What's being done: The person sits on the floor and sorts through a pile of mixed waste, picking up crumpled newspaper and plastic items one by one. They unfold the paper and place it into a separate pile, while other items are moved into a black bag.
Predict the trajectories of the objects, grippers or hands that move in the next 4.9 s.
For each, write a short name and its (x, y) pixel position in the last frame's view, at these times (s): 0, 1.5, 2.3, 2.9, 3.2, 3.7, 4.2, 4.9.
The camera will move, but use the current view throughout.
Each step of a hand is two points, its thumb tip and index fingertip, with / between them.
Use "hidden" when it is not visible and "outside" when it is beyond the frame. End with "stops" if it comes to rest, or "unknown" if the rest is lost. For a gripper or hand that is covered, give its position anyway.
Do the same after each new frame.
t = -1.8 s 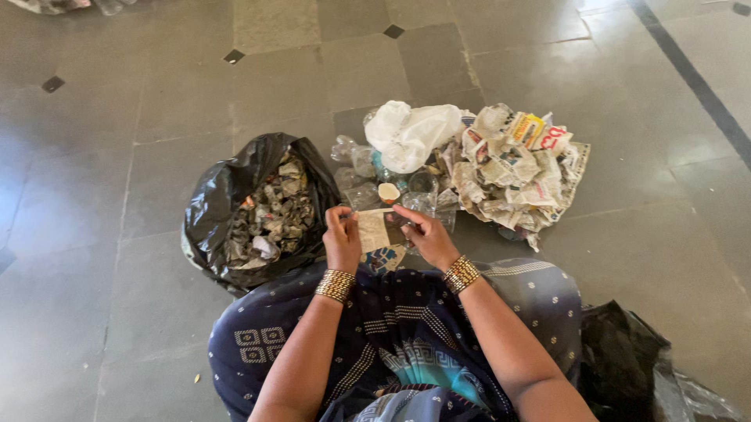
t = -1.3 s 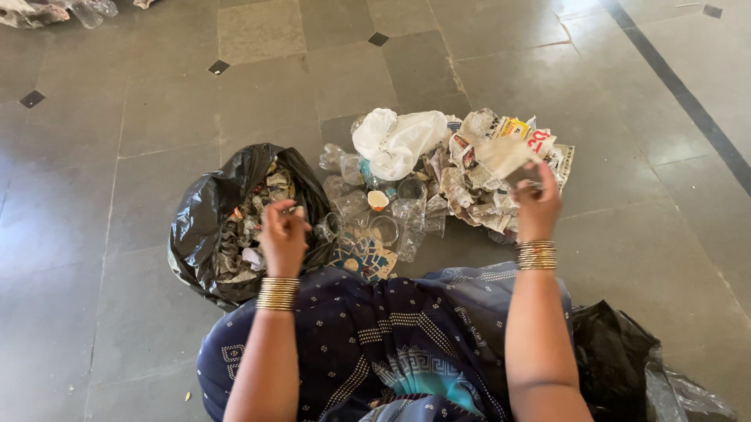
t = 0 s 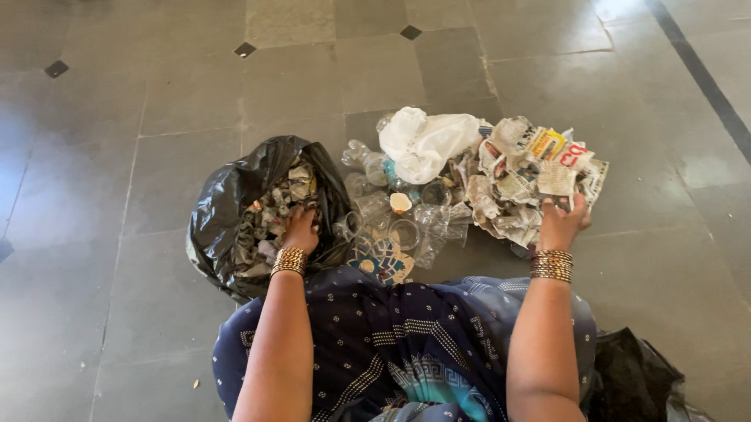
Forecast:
left hand: (314, 229)/(314, 211) (394, 250)/(390, 244) (398, 252)/(392, 247) (401, 254)/(396, 241) (395, 247)/(392, 248) (390, 242)/(389, 245) (391, 244)/(387, 247) (391, 254)/(395, 222)
right hand: (546, 201)/(576, 193) (401, 262)/(400, 243) (411, 244)/(409, 244) (407, 245)/(415, 233) (402, 247)/(407, 239) (397, 251)/(397, 235) (408, 245)/(403, 236) (412, 246)/(409, 227)

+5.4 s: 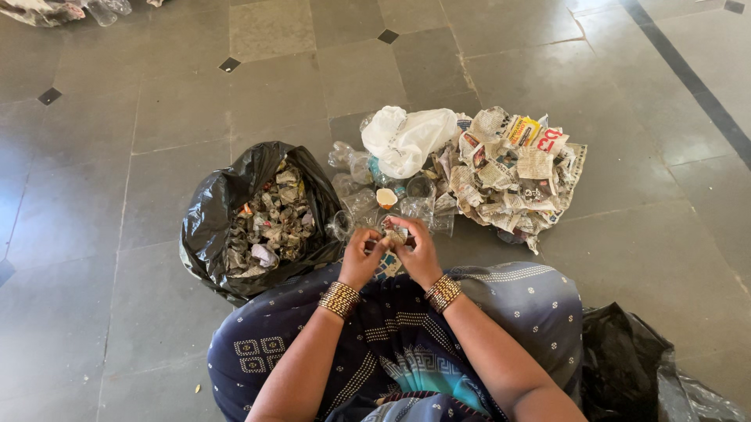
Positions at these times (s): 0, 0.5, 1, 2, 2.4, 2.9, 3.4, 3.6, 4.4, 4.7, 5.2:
newspaper scrap with red patch and photo: (391, 238) (391, 229) (399, 223) (372, 234) (379, 241) (375, 240) (380, 237) (427, 194) (480, 155) (468, 162) (465, 168)
left hand: (386, 242)/(381, 241) (373, 232)/(375, 234) (392, 258)/(390, 243) (351, 224)/(344, 219) (356, 226)/(349, 220) (348, 222)/(338, 222) (345, 222)/(336, 215) (348, 225)/(339, 213) (365, 231)/(357, 214) (367, 229)/(358, 213) (348, 222)/(340, 211)
right hand: (389, 242)/(392, 220) (407, 228)/(406, 213) (399, 235)/(411, 206) (386, 244)/(385, 230) (387, 245)/(389, 232) (395, 232)/(394, 219) (406, 227)/(399, 222) (456, 194)/(448, 187) (471, 173)/(475, 157) (461, 187)/(463, 163) (464, 192)/(470, 164)

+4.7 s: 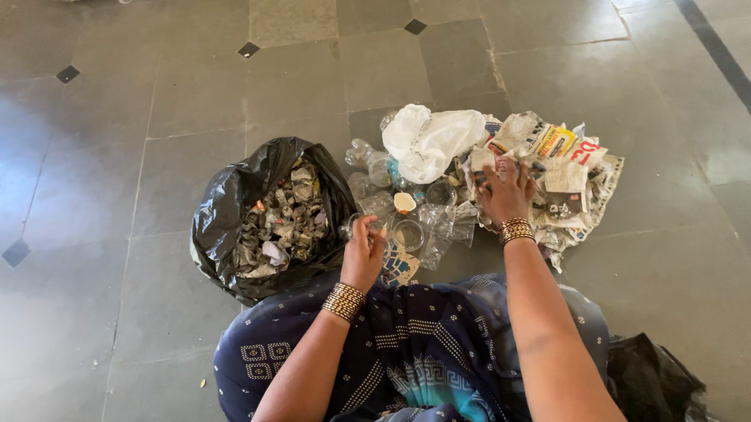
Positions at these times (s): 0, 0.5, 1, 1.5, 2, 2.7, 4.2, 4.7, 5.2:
large white newspaper piece: hidden hidden hidden hidden (329, 193) (405, 237) (403, 233) (406, 234) (400, 235)
left hand: (382, 234)/(373, 217) (362, 225)/(354, 213) (295, 217)/(293, 215) (316, 215)/(310, 205) (320, 215)/(319, 206) (378, 238)/(378, 235) (374, 242)/(373, 230) (375, 241)/(379, 227) (373, 240)/(366, 225)
right hand: (482, 192)/(486, 167) (485, 198)/(492, 168) (485, 193)/(502, 169) (505, 200)/(520, 185) (475, 211)/(483, 197) (407, 249)/(408, 226) (433, 227)/(426, 220) (421, 243)/(422, 211) (428, 243)/(423, 206)

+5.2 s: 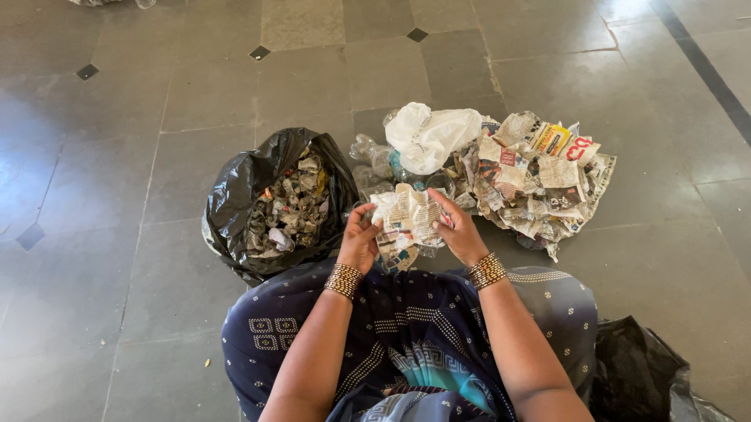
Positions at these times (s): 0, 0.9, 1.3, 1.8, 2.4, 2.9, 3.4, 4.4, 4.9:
large white newspaper piece: (406, 218) (413, 215) (417, 213) (515, 138) (534, 154) stops
newspaper scrap with yellow and purple print: hidden hidden hidden hidden hidden hidden hidden (355, 212) (400, 234)
left hand: (381, 223)/(374, 209) (394, 235)/(380, 189) (392, 235)/(372, 188) (379, 216)/(366, 191) (368, 209)/(358, 194) (269, 198)/(262, 196) (323, 230)/(317, 227) (358, 215)/(357, 208) (399, 237)/(400, 227)
right hand: (433, 225)/(428, 190) (440, 234)/(447, 185) (444, 233)/(451, 186) (510, 170)/(553, 143) (538, 179)/(568, 167) (537, 186)/(558, 178) (525, 189)/(537, 183) (487, 195)/(486, 189) (403, 241)/(403, 231)

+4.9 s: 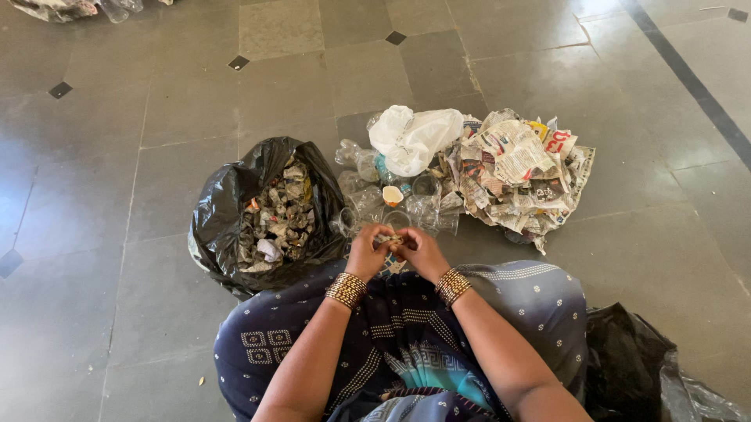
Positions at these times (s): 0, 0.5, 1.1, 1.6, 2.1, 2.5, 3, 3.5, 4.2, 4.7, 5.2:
newspaper scrap with yellow and purple print: (388, 239) (386, 239) (399, 235) (399, 239) (398, 232) (389, 226) (393, 223) (405, 231) (405, 232) (446, 199) (512, 152)
left hand: (388, 243)/(388, 233) (388, 242)/(385, 234) (386, 243)/(389, 236) (402, 251)/(392, 241) (389, 241)/(385, 234) (376, 231)/(375, 226) (385, 236)/(379, 229) (393, 250)/(396, 214) (398, 259)/(391, 210) (389, 259)/(372, 202) (380, 240)/(364, 198)
right hand: (393, 246)/(392, 237) (393, 240)/(389, 239) (412, 228)/(408, 226) (408, 229)/(405, 227) (414, 223)/(411, 222) (403, 238)/(397, 228) (410, 227)/(408, 229) (432, 222)/(431, 214) (429, 216)/(422, 199) (474, 182)/(465, 161) (534, 180)/(549, 163)

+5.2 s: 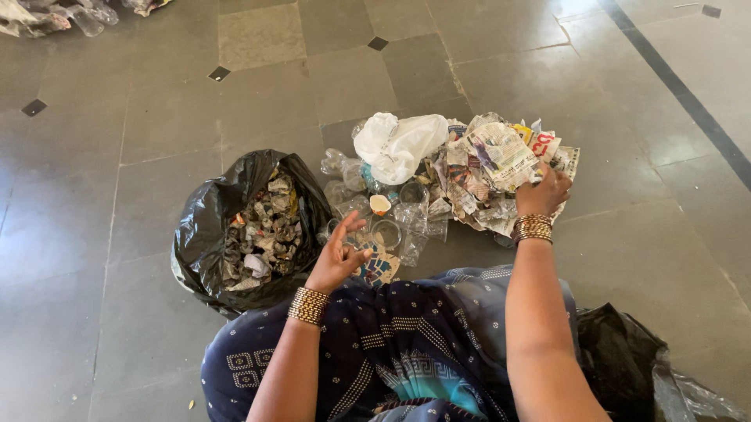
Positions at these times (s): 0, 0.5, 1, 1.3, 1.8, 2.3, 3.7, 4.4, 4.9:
small white crumpled paper wad: hidden hidden hidden hidden hidden hidden hidden (283, 222) (325, 231)
left hand: (371, 253)/(354, 210) (373, 252)/(359, 214) (373, 254)/(360, 216) (374, 254)/(361, 216) (258, 217)/(255, 209) (275, 251)/(269, 239) (298, 251)/(296, 241) (292, 228)/(278, 218) (323, 233)/(321, 232)
right hand: (526, 185)/(541, 167) (500, 185)/(523, 162) (494, 187)/(516, 163) (493, 194)/(511, 170) (492, 192)/(516, 169) (483, 201)/(492, 185) (482, 200)/(488, 187) (484, 200)/(487, 187) (440, 220)/(436, 212)

